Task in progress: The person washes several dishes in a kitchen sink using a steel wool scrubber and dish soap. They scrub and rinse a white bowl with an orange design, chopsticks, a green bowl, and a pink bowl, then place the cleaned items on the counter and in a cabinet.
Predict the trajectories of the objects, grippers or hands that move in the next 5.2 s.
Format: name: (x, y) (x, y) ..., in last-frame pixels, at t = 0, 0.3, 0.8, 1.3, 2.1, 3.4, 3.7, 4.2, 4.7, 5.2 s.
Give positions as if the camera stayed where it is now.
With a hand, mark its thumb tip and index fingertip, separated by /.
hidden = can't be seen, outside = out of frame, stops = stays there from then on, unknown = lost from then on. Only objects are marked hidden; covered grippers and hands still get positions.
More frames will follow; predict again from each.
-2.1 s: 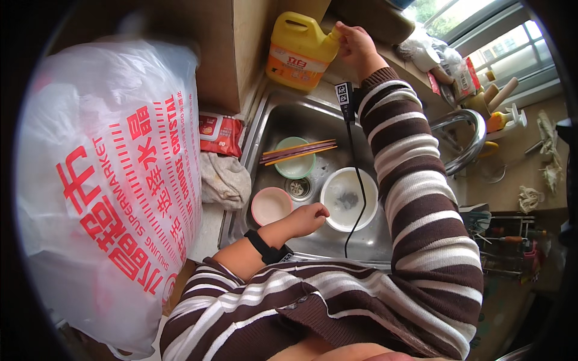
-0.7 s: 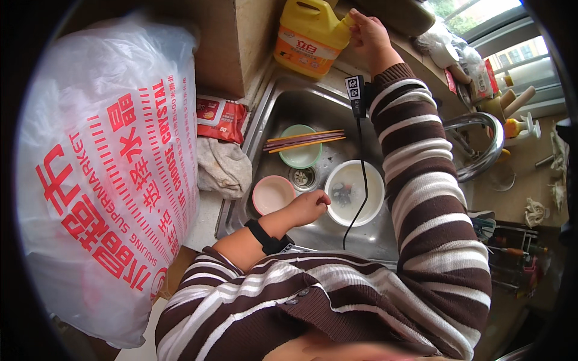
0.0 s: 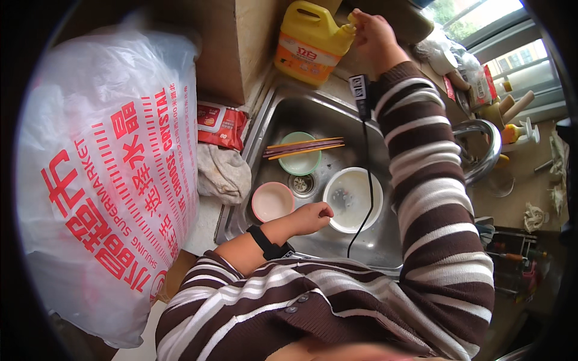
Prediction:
left hand: (326, 218)/(328, 214) (327, 218)/(329, 213) (326, 218)/(329, 214) (326, 218)/(329, 213) (325, 213)/(329, 208) (326, 212)/(328, 204) (325, 213)/(327, 207) (313, 221)/(318, 215) (349, 231)/(352, 226) (339, 215)/(340, 210)
right hand: (351, 13)/(357, 21) (350, 16)/(358, 23) (355, 12)/(357, 18) (356, 15)/(359, 22) (355, 14)/(360, 20) (352, 17)/(359, 24) (361, 12)/(359, 22) (402, 98)/(384, 94) (516, 271)/(511, 263) (417, 233)/(409, 231)

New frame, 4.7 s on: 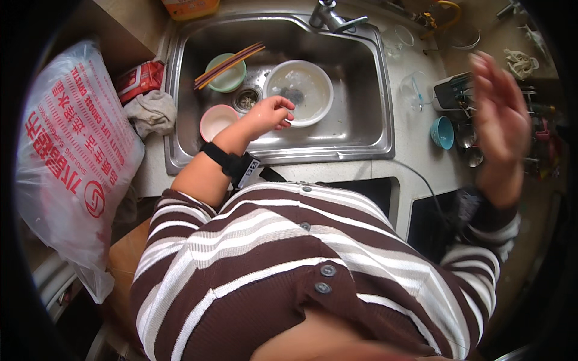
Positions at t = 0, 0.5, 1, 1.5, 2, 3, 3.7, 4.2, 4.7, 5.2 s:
white bowl with orange fruit design: (299, 92) (299, 92) (294, 98) (296, 102) (297, 103) (293, 100) (281, 90) (275, 91) (280, 86) (277, 82)
steel wool scrubber: (292, 95) (292, 95) (292, 95) (280, 102) (281, 117) (304, 121) (296, 119) (277, 120) (269, 111) (286, 111)
left hand: (286, 114)/(292, 109) (280, 107)/(281, 104) (270, 112)/(261, 109) (265, 115)/(256, 111) (271, 108)/(262, 108) (274, 105)/(275, 103) (257, 92)/(248, 81) (253, 99)/(245, 80) (263, 93)/(250, 76) (261, 85)/(252, 75)
right hand: (510, 78)/(489, 57) (370, 93)/(360, 95) (301, 92)/(305, 85) (283, 112)/(277, 105) (286, 116)/(282, 117) (311, 130)/(301, 120) (298, 127)/(287, 121) (289, 125)/(270, 118) (273, 132)/(264, 106) (292, 123)/(276, 115)

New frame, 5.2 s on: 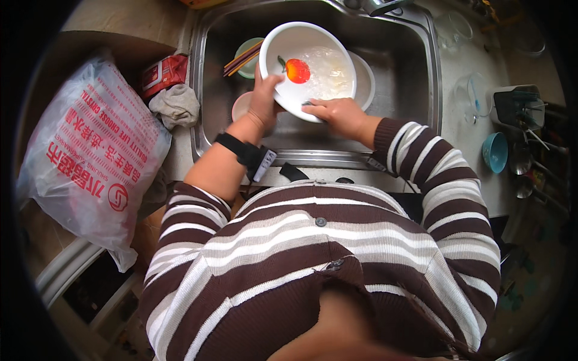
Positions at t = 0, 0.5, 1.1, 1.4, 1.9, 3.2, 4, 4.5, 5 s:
white bowl with orange fruit design: (308, 71) (308, 79) (311, 74) (314, 74) (310, 82) (335, 70) (328, 74) (343, 48) (308, 73)
steel wool scrubber: (312, 108) (331, 74) (299, 112) (324, 93) (327, 112) (393, 46) (354, 83) (330, 107) (347, 102)
left hand: (283, 78)/(277, 64) (280, 97)/(276, 67) (283, 83)/(278, 59) (283, 83)/(284, 59) (274, 73)/(282, 67) (281, 47)/(310, 55) (300, 54)/(322, 74) (328, 70)/(332, 72) (310, 111)/(293, 102)
right hand: (324, 118)/(305, 109) (346, 81)/(324, 77) (317, 132)/(299, 103) (338, 115)/(322, 93) (339, 112)/(321, 109) (386, 39)/(376, 42) (314, 62)/(307, 40) (338, 78)/(318, 76) (353, 86)/(340, 89)

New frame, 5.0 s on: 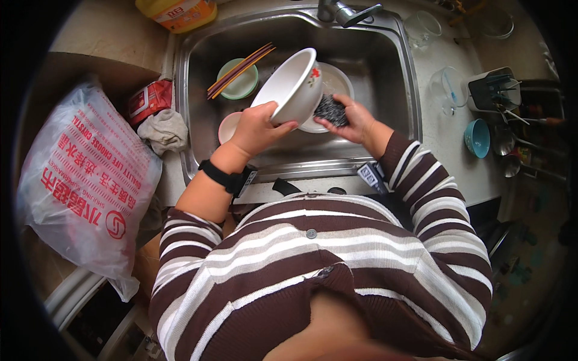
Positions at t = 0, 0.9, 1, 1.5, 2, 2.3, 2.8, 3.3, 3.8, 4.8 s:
white bowl with orange fruit design: (291, 88) (265, 99) (260, 96) (254, 107) (313, 104) (339, 102) (319, 104) (283, 110) stops
white bowl with orange fruit design: (327, 92) (319, 100) (319, 101) (357, 95) (401, 91) (390, 93) (343, 85) (276, 96) (272, 102) (262, 90)
steel wool scrubber: (331, 111) (315, 84) (315, 84) (315, 84) (315, 84) (315, 84) (315, 84) (315, 84) (269, 103) (246, 129)
left hand: (296, 125)/(278, 118) (267, 135)/(258, 127) (262, 130)/(254, 123) (270, 123)/(264, 115) (320, 132)/(325, 128) (344, 136)/(348, 133) (284, 84)/(315, 90) (253, 126)/(263, 107) (250, 131)/(258, 114) (242, 114)/(241, 91)
right hand: (333, 97)/(321, 101) (341, 112)/(340, 107) (343, 113)/(342, 108) (385, 120)/(383, 114) (423, 130)/(420, 120) (414, 131)/(413, 121) (378, 117)/(374, 107) (311, 103)/(296, 86) (304, 109)/(296, 111) (271, 124)/(274, 120)

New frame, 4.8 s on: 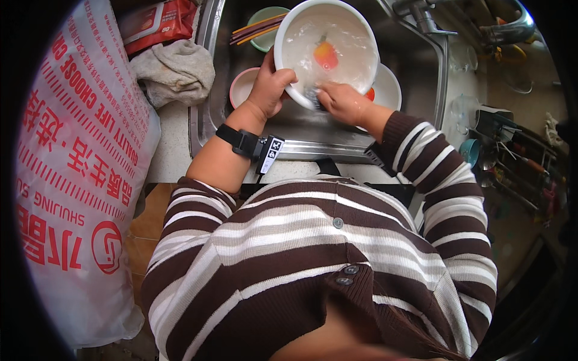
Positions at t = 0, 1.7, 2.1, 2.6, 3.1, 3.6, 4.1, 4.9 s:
white bowl with orange fruit design: (326, 55) (332, 67) (323, 62) (333, 72) (336, 76) (335, 69) (334, 70) (343, 77)
steel wool scrubber: (313, 97) (348, 104) (298, 105) (369, 78) (363, 108) (306, 90) (337, 96) (297, 58)
left hand: (294, 74)/(292, 46) (298, 73)/(298, 57) (299, 75)/(288, 45) (300, 86)/(302, 56) (301, 87)/(303, 58) (298, 85)/(302, 66) (302, 85)/(299, 53) (305, 88)/(307, 59)
right hand: (320, 96)/(318, 91) (348, 107)/(335, 99) (303, 109)/(295, 86) (370, 80)/(348, 79) (367, 134)/(355, 91) (310, 91)/(299, 81) (336, 98)/(337, 98) (312, 47)/(297, 38)

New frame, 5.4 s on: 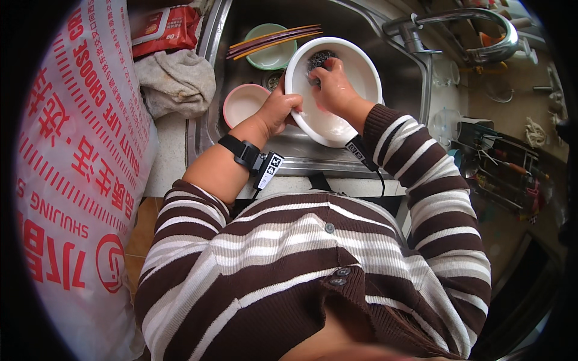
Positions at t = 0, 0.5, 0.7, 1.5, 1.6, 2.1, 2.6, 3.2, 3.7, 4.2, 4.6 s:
white bowl with orange fruit design: (333, 92) (334, 91) (334, 93) (319, 74) (318, 76) (334, 83) (357, 77) (360, 75) (366, 103) (352, 111) (350, 113)
steel wool scrubber: (320, 64) (306, 62) (291, 61) (339, 116) (351, 103) (375, 113) (398, 112) (415, 109) (401, 113) (380, 110) (377, 111)
left hand: (300, 102)/(300, 74) (301, 105)/(302, 75) (301, 106)/(301, 75) (293, 99)/(283, 60) (293, 100)/(285, 61) (301, 101)/(304, 84) (305, 95)/(307, 88) (309, 94)/(301, 76) (336, 101)/(333, 88) (329, 113)/(329, 105) (328, 114)/(322, 108)
right hand: (315, 90)/(316, 80) (304, 81)/(297, 51) (302, 72)/(281, 56) (335, 102)/(332, 103) (341, 92)/(338, 93) (360, 112)/(358, 106) (382, 108)/(394, 99) (402, 102)/(421, 92) (393, 115)/(397, 107) (377, 117)/(384, 111) (375, 118)/(381, 113)

